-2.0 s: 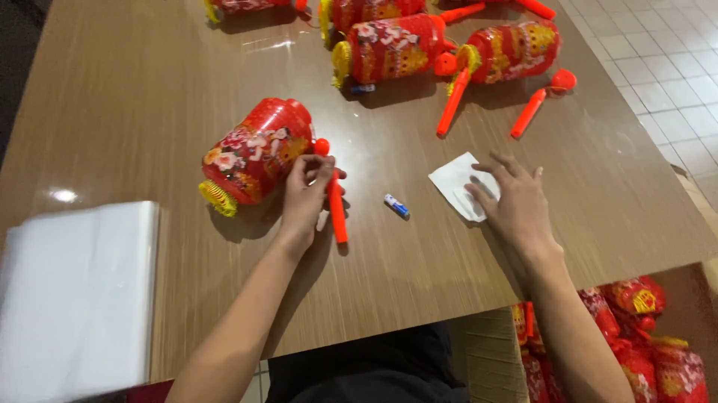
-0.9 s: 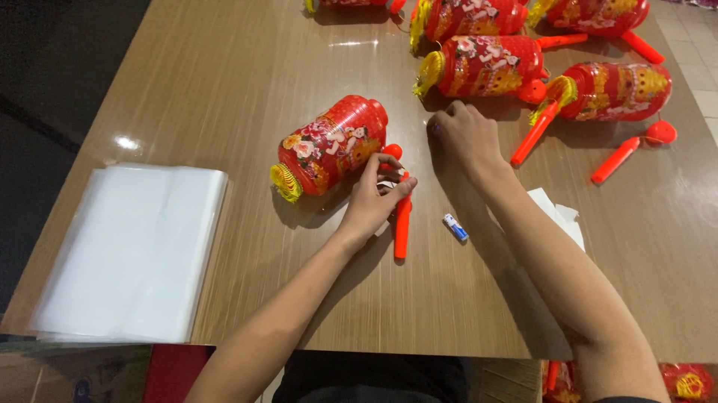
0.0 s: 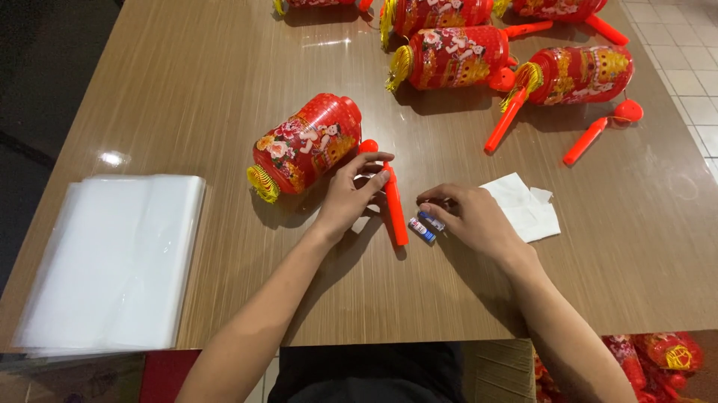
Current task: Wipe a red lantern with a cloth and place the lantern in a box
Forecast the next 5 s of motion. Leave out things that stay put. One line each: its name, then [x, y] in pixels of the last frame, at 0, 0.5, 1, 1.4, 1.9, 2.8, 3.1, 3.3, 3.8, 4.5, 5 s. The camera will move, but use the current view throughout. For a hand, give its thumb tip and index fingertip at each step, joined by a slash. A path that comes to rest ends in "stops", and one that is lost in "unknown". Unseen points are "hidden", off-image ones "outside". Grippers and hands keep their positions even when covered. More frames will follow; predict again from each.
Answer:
orange-red lantern handle tube: [394, 208] [408, 193] [426, 175] [422, 180] [428, 179] [422, 177] [418, 177] [421, 177] [428, 179] [428, 173] [386, 155]
blue and white battery: [431, 221] [444, 217] [444, 217] [444, 217] [444, 217] [444, 217] [444, 217] [444, 217] [444, 217] [459, 207] [468, 201]
left hand: [387, 170]/[391, 159] [385, 163]/[382, 149] [396, 180]/[396, 159] [398, 183]/[393, 170] [399, 185]/[389, 182] [392, 177]/[385, 180] [394, 177]/[387, 173] [393, 176]/[385, 177] [393, 175]/[381, 181] [413, 188]/[416, 160] [383, 149]/[382, 139]
right hand: [421, 206]/[422, 197] [421, 173]/[415, 179] [431, 170]/[417, 169] [423, 180]/[413, 175] [427, 191]/[425, 176] [419, 186]/[424, 170] [419, 176]/[411, 172] [420, 187]/[420, 169] [431, 187]/[428, 176] [422, 186]/[422, 161] [444, 202]/[460, 178]

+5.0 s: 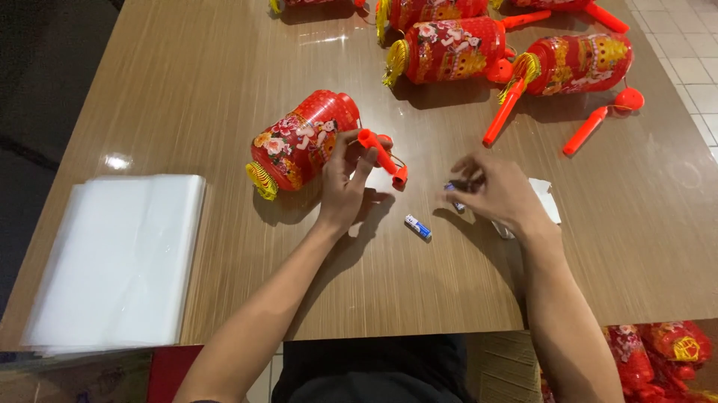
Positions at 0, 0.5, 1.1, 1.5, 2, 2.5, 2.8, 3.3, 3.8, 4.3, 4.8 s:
orange-red lantern handle tube: [378, 151] [406, 177] [405, 186] [386, 162] [392, 174] [397, 189] [404, 182] [406, 177] [436, 156] [432, 159] [416, 181]
blue and white battery: [454, 196] [444, 169] [433, 175] hidden hidden hidden hidden hidden hidden hidden hidden
blue and white battery: [417, 226] [417, 226] [417, 226] [417, 226] [469, 169] [438, 181] [421, 173] [414, 167] [450, 132] [440, 135] [408, 162]
left hand: [375, 146]/[375, 135] [417, 185]/[419, 163] [420, 189]/[425, 169] [392, 165]/[396, 151] [406, 182]/[406, 159] [420, 196]/[419, 171] [415, 191]/[414, 165] [411, 183]/[410, 162] [394, 181]/[398, 177] [393, 173]/[392, 168] [375, 158]/[374, 148]
right hand: [440, 197]/[455, 172] [443, 176]/[443, 156] [431, 181]/[458, 174] [408, 216]/[421, 190] [466, 172]/[491, 158] [434, 189]/[455, 182] [433, 191]/[425, 171] [393, 199]/[404, 171] [421, 174]/[434, 148] [420, 178]/[430, 152] [413, 205]/[419, 169]

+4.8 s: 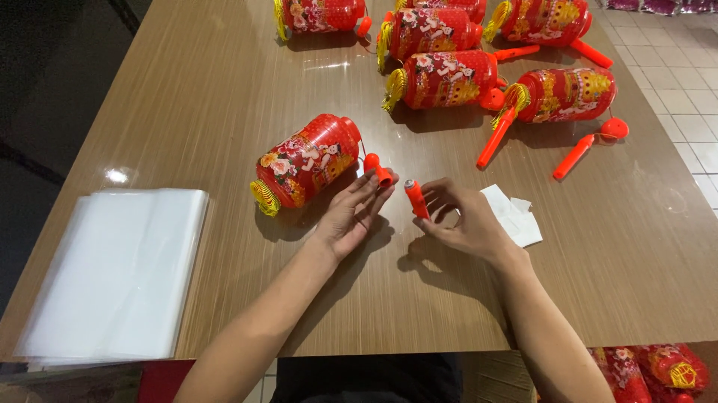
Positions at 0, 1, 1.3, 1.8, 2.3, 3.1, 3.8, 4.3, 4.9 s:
orange-red lantern handle tube: [417, 201] [413, 206] [412, 206] [409, 199] [407, 197] [408, 202] [410, 201] [409, 201] [403, 198]
right hand: [415, 225]/[420, 190] [410, 222]/[411, 197] [405, 215]/[409, 196] [406, 208]/[417, 188] [405, 202]/[413, 193] [401, 210]/[413, 193] [405, 207]/[416, 194] [405, 204]/[413, 202] [408, 196]/[402, 207]

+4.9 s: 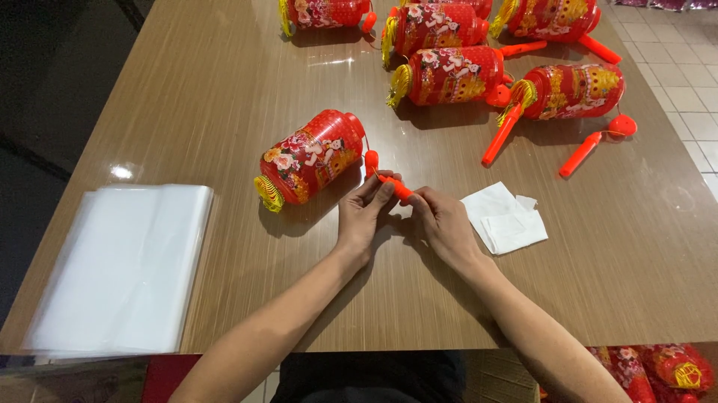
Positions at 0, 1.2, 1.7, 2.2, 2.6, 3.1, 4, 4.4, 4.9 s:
left hand: [392, 180]/[391, 170] [385, 177]/[382, 166] [387, 179]/[385, 169] [388, 180]/[390, 172] [395, 182]/[402, 172] [397, 180]/[403, 171] [397, 179]/[407, 173] [400, 184]/[403, 176] [407, 186]/[415, 184]
right hand: [412, 192]/[405, 204] [405, 203]/[417, 189] [408, 199]/[407, 193] [408, 197]/[400, 196] [406, 192]/[395, 207] [405, 200]/[396, 210] [401, 195]/[389, 208] [398, 200]/[387, 203] [407, 204]/[406, 224]

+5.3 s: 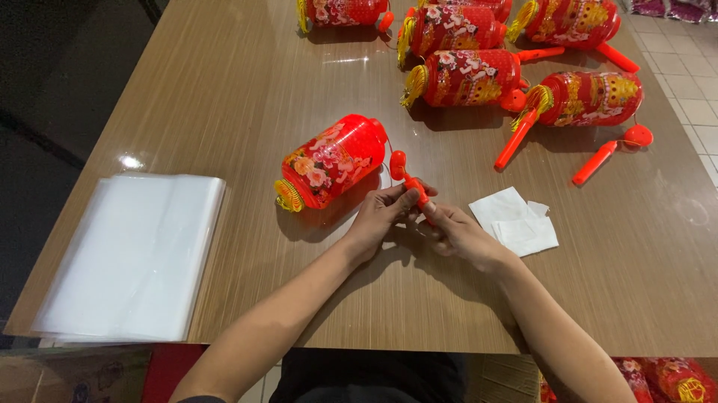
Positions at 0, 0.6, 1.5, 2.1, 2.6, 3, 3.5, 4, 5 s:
red lantern with yellow tassel: [333, 161] [323, 151] stops
left hand: [421, 189]/[430, 192] [414, 179]/[422, 166] [414, 184]/[413, 175] [414, 182]/[410, 177] [413, 182]/[409, 179] [413, 182]/[411, 176] [415, 182]/[413, 172] stops
right hand: [424, 198]/[422, 228] [425, 188]/[416, 214] [422, 198]/[412, 211] [420, 199]/[417, 204] [419, 200]/[418, 200] [417, 202]/[416, 200] [412, 198]/[414, 202] [424, 190]/[415, 207] [425, 193]/[409, 199]

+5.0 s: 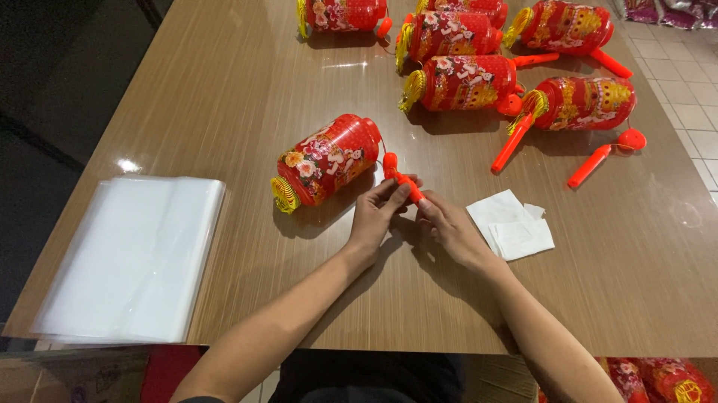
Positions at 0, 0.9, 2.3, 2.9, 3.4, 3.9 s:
blue and white battery: hidden hidden hidden hidden [402, 194] [422, 175]
left hand: [412, 183]/[415, 174] [403, 177]/[402, 165] [403, 178]/[402, 168] [404, 180]/[402, 167] [399, 180]/[397, 172] [413, 193]/[398, 187]
right hand: [423, 196]/[408, 203] [409, 201]/[400, 188] [408, 212]/[419, 186] [407, 209]/[423, 187] [415, 208]/[429, 195] [409, 204]/[417, 187]

